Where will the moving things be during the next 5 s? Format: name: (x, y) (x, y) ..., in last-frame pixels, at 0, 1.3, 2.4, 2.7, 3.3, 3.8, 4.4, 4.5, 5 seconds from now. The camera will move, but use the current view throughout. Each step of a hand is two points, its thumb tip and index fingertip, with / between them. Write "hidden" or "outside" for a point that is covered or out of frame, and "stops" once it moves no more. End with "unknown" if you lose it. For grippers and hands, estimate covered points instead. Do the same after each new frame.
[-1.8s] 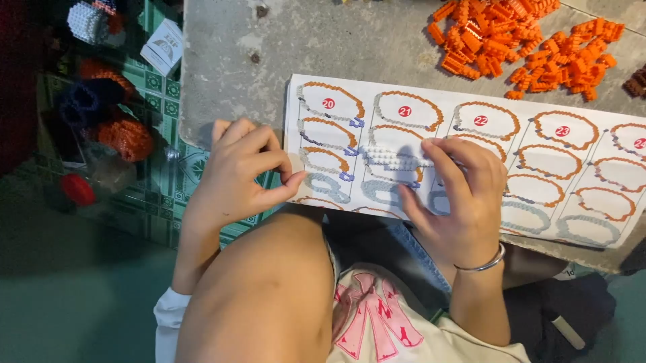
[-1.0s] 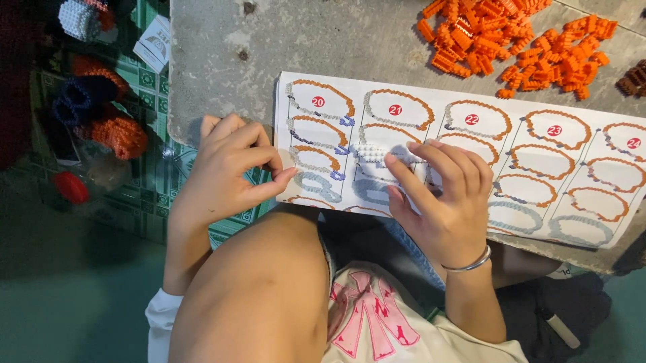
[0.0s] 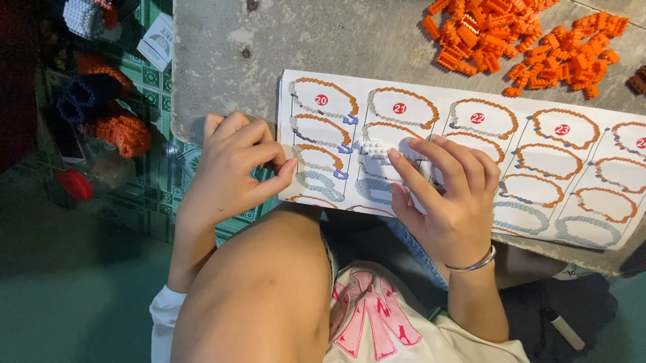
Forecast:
left hand: (293, 158)/(272, 174) (287, 152)/(272, 170) (294, 155)/(273, 173) (292, 157)/(274, 171) (291, 166)/(289, 164) (291, 164)/(294, 164) (315, 201)/(306, 181) (331, 201)/(321, 178) (383, 179)/(391, 141)
right hand: (398, 175)/(391, 155) (399, 175)/(405, 147) (527, 211)/(553, 194) (536, 215)/(552, 197) (502, 194)/(509, 178) (502, 192)/(509, 179) (596, 182)/(612, 160) (624, 164)/(639, 142) outside

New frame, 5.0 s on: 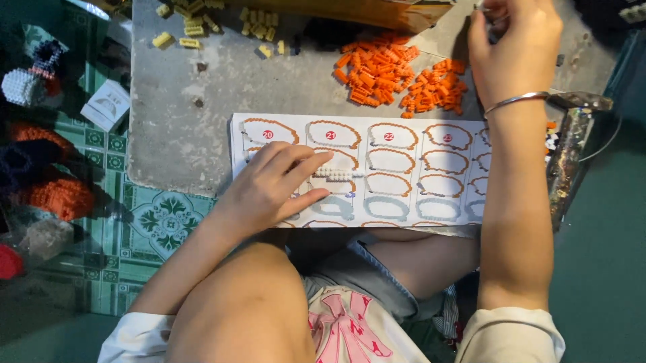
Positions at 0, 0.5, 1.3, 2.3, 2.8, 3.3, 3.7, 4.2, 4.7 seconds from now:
white brick assembly: (336, 174) (336, 174) (336, 174) (336, 174) (336, 174) (336, 174) (330, 181) (306, 185) (307, 181)
small white brick: (481, 7) (449, 67) (332, 135) (345, 132) (354, 134) stops
small white brick: hidden hidden hidden hidden hidden hidden (370, 124) (336, 150) (333, 158)
left hand: (325, 189)/(325, 156) (245, 179)/(241, 176) (244, 173)/(243, 173) (245, 172)/(244, 171) (246, 174)/(246, 171) (258, 183)/(255, 166) (305, 172)/(326, 169) (293, 176)/(304, 165) (309, 182)/(310, 158)
right hand: (484, 13)/(487, 15) (427, 85)/(436, 85) (348, 140)/(338, 130) (355, 131)/(346, 124) (488, 25)/(477, 10) unknown

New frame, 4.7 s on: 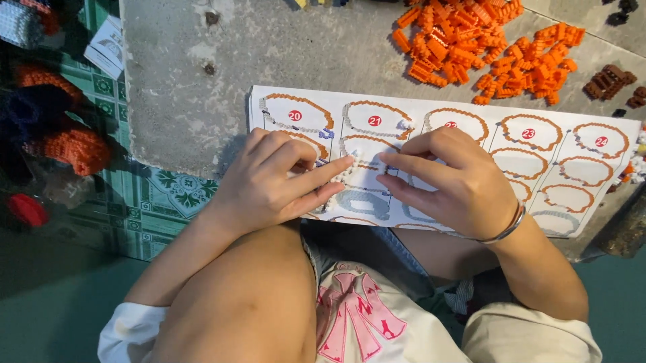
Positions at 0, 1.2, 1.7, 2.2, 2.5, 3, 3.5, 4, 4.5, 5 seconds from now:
small white brick: (378, 159) (359, 149) (359, 148) (364, 149) (366, 151) (366, 151) (366, 154) (366, 153) (366, 152) (363, 149)
left hand: (343, 183)/(349, 158) (341, 183)/(332, 137) (235, 172)/(243, 155) (264, 209)/(270, 175) (266, 209)/(270, 175) (266, 208)/(270, 175) (265, 209)/(269, 175) (266, 207)/(266, 176) (266, 206)/(265, 176) (266, 226)/(253, 200)
right hand: (380, 174)/(382, 155) (364, 160)/(368, 142) (365, 160)/(369, 143) (366, 158)/(370, 143) stops

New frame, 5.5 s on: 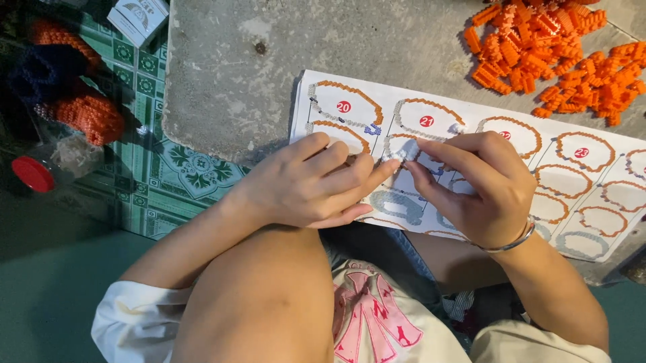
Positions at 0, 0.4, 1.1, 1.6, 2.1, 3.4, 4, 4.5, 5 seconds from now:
white brick assembly: (380, 171) (383, 172) (383, 175) (386, 175) hidden (399, 164) (399, 164) (399, 164) (399, 170)
small white brick: (457, 128) (457, 128) hidden hidden hidden (444, 142) stops
left hand: (373, 205)/(394, 163) (373, 200)/(392, 163) (375, 201)/(385, 166) (379, 199)/(397, 162) (375, 201)/(393, 165) (331, 98)/(356, 77) (310, 83)/(323, 78) (341, 97)/(355, 92) (386, 139)/(396, 132)
right hand: (410, 161)/(424, 145) (410, 157)/(421, 144) (410, 162)/(425, 154) (410, 166)/(426, 153) (411, 112)/(398, 122) (455, 153)/(457, 135) (452, 160)/(450, 155) (454, 158)/(453, 156) (450, 163)/(450, 161)

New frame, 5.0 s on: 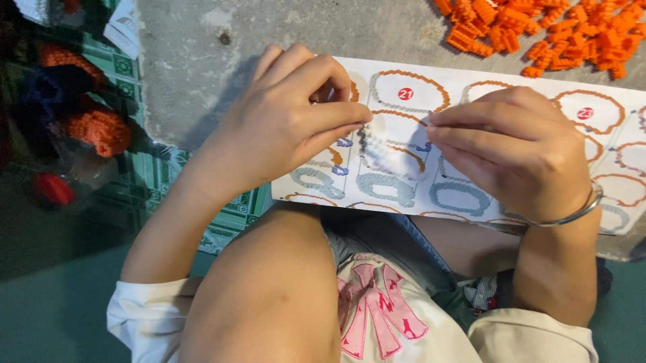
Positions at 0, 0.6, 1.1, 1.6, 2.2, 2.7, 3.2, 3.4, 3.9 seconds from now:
white brick assembly: (378, 151) (371, 154) (367, 157) (365, 156) (368, 158) (367, 158) (370, 161) stops
small white brick: (427, 120) (395, 137) (379, 138) (377, 138) hidden hidden hidden hidden hidden
left hand: (361, 121)/(369, 112) (382, 167)/(360, 116) (371, 167)/(362, 137) (370, 166)/(360, 137) (368, 166)/(361, 139) (373, 165)/(361, 142) (375, 169)/(362, 143) (309, 152)/(317, 126) (211, 102)/(237, 80)
right hand: (432, 140)/(432, 138) (395, 149)/(403, 132) (384, 149)/(384, 136) (386, 146)/(382, 139) (383, 142)/(386, 149) (386, 154)/(384, 146) (385, 157)/(391, 163) (380, 180)/(380, 149) (348, 197)/(403, 152)

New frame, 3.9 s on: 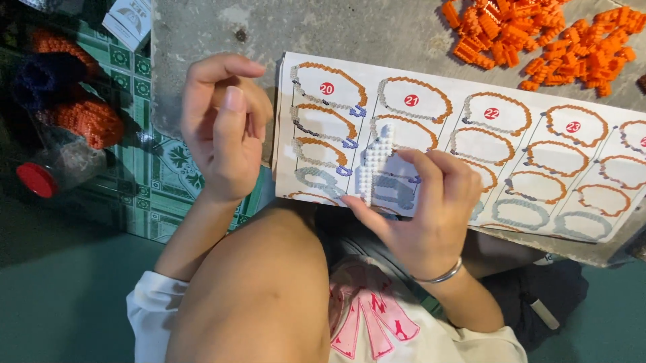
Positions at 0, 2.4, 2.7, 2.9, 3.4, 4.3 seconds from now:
white brick assembly: (372, 164) (406, 160) (402, 160) (395, 166) stops
small light gray brick: hidden hidden outside outside (405, 119) (406, 126)
left hand: (232, 93)/(256, 75) (379, 149)/(399, 133) (378, 147)/(388, 133) (346, 139)/(352, 91) (264, 96)/(263, 62) (266, 96)/(261, 58)

